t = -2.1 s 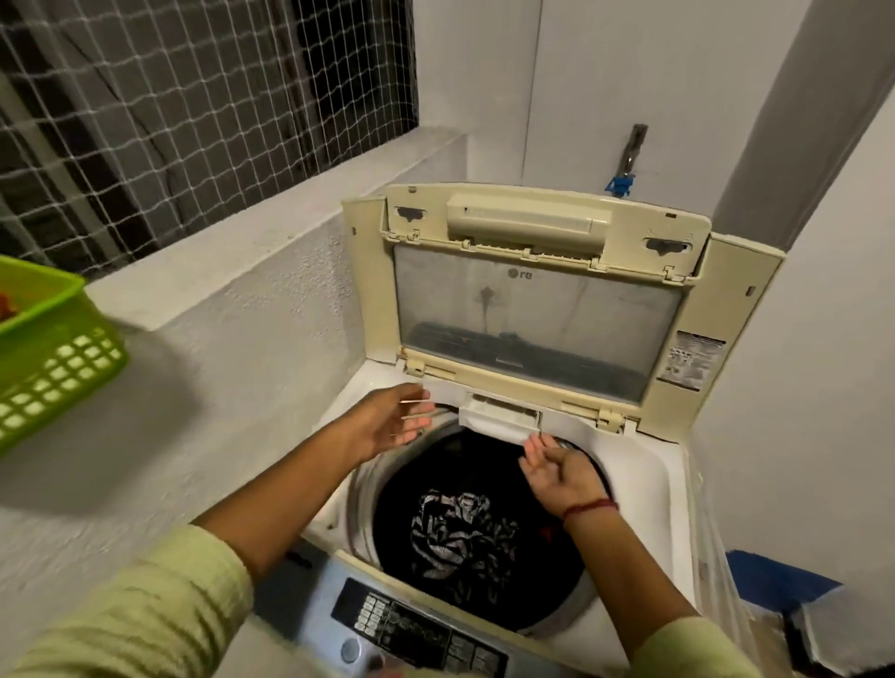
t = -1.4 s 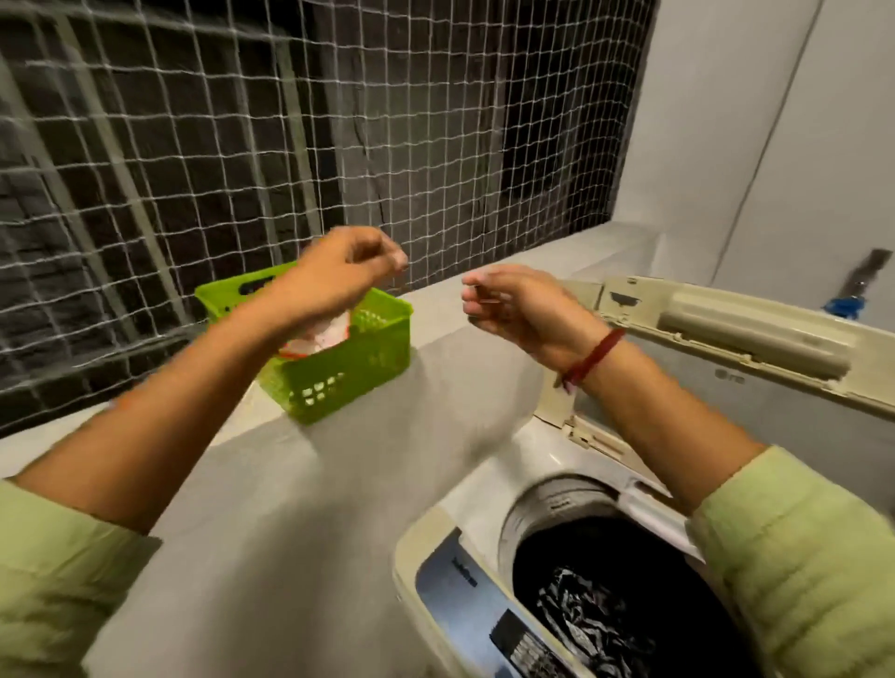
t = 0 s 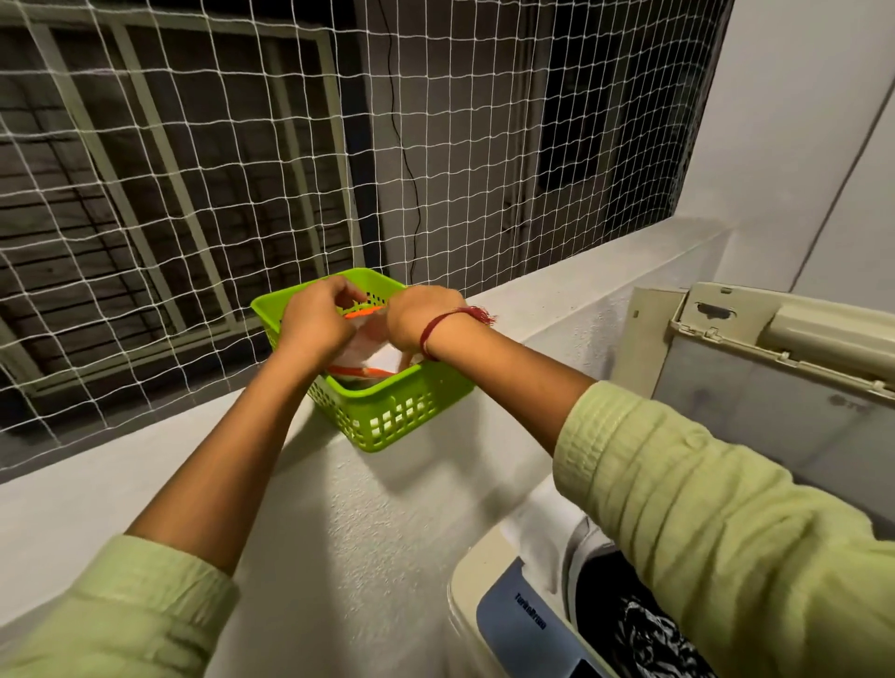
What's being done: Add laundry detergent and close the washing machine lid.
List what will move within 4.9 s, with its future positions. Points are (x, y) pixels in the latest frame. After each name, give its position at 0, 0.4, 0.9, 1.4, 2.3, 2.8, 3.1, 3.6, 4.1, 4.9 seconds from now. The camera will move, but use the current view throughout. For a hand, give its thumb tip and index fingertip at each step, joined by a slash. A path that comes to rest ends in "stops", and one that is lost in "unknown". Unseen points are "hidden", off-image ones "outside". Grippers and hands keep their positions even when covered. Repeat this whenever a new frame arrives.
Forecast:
pink plastic spoon: hidden hidden (379, 321) (410, 324) (762, 392) (812, 512) (812, 533) (802, 539) (811, 551) (754, 453)
left hand: (365, 317)/(362, 296) (364, 312)/(362, 298) (355, 316)/(363, 296) (367, 287)/(368, 300) (662, 368)/(655, 374) (689, 495)/(695, 531) (717, 522)/(693, 549) (744, 534)/(725, 545) (740, 545)/(715, 550) (654, 446)/(650, 453)
right hand: (395, 319)/(398, 314) (370, 333)/(379, 343) (399, 315)/(405, 326) (457, 301)/(459, 314) (838, 386)/(855, 419) (871, 526)/outside (871, 551)/outside (857, 558)/(862, 577) (863, 571)/(893, 613) (826, 469)/(839, 511)

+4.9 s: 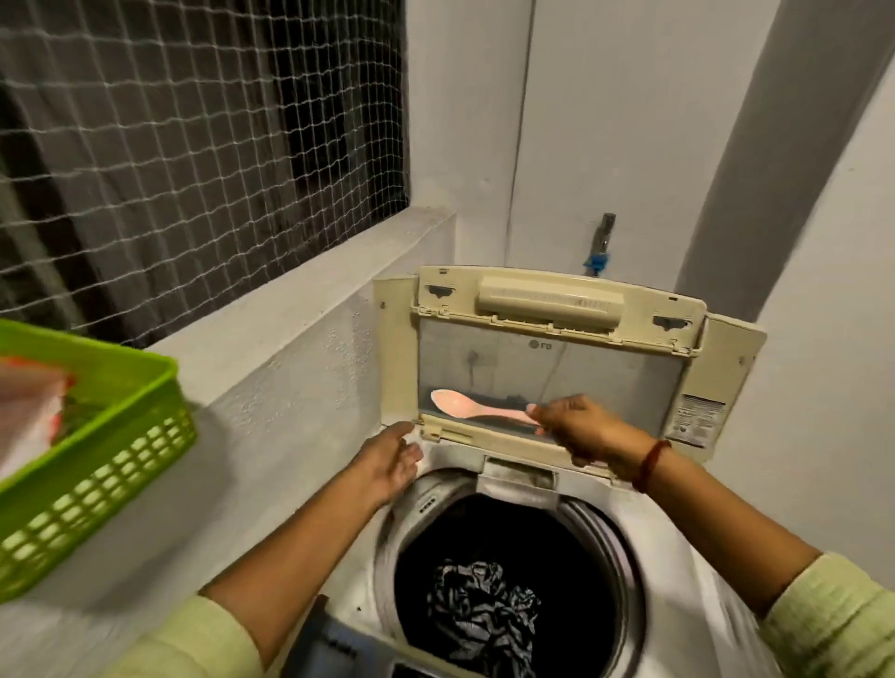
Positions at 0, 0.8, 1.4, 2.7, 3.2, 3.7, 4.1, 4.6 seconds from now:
pink plastic spoon: (480, 408) (37, 405) (13, 402) hidden hidden hidden hidden hidden
left hand: (415, 427)/(411, 436) (201, 466)/(225, 475) (233, 473)/(246, 479) (486, 484)/(494, 436) (483, 493)/(492, 431) (474, 506)/(483, 449) (476, 496)/(484, 446) (480, 501)/(488, 441)
right hand: (525, 403)/(537, 434) (102, 355)/(146, 380) (1, 401)/(39, 357) (554, 491)/(566, 448) (540, 482)/(540, 433) (538, 507)/(540, 455) (541, 496)/(542, 461) (544, 494)/(541, 457)

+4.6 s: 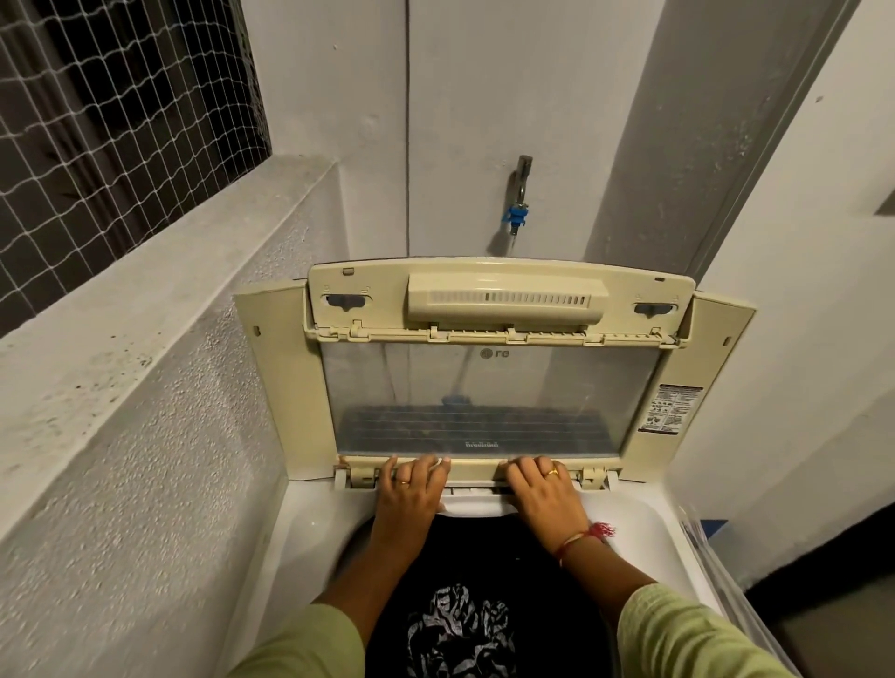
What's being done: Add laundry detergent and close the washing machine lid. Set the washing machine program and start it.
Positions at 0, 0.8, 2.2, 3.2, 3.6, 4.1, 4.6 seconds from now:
washing machine lid: (491, 368) (491, 368) (508, 422) (498, 599) (491, 598) stops
white detergent drawer: (477, 500) (476, 496) (518, 579) hidden hidden hidden hidden
left hand: (443, 543)/(440, 468) (451, 514)/(439, 469) (525, 354)/(462, 363) outside outside outside outside
right hand: (515, 516)/(508, 477) (509, 519)/(503, 475) (534, 361)/(559, 361) outside outside outside outside

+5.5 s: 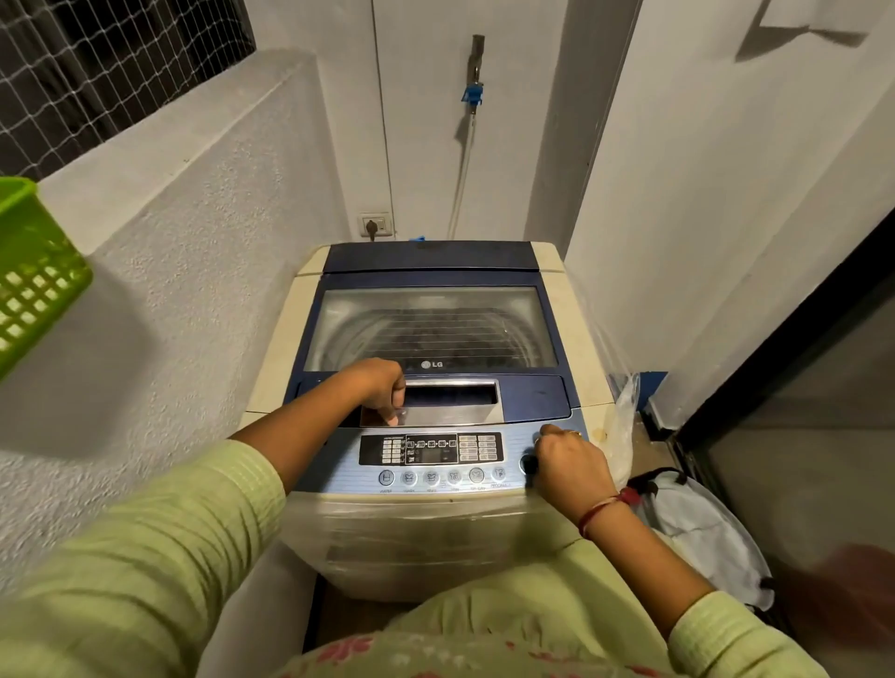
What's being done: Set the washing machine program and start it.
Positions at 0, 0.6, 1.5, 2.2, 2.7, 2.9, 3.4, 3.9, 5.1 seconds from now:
left hand: (394, 423)/(397, 410) (394, 423)/(397, 412) (359, 429)/(366, 370) stops
right hand: (540, 461)/(541, 450) (542, 461)/(543, 456) (417, 528)/(399, 469) (431, 510)/(396, 461) (428, 500)/(398, 470) (423, 499)/(400, 467) (521, 510)/(519, 440) (525, 514)/(525, 443) (516, 464)/(528, 471)

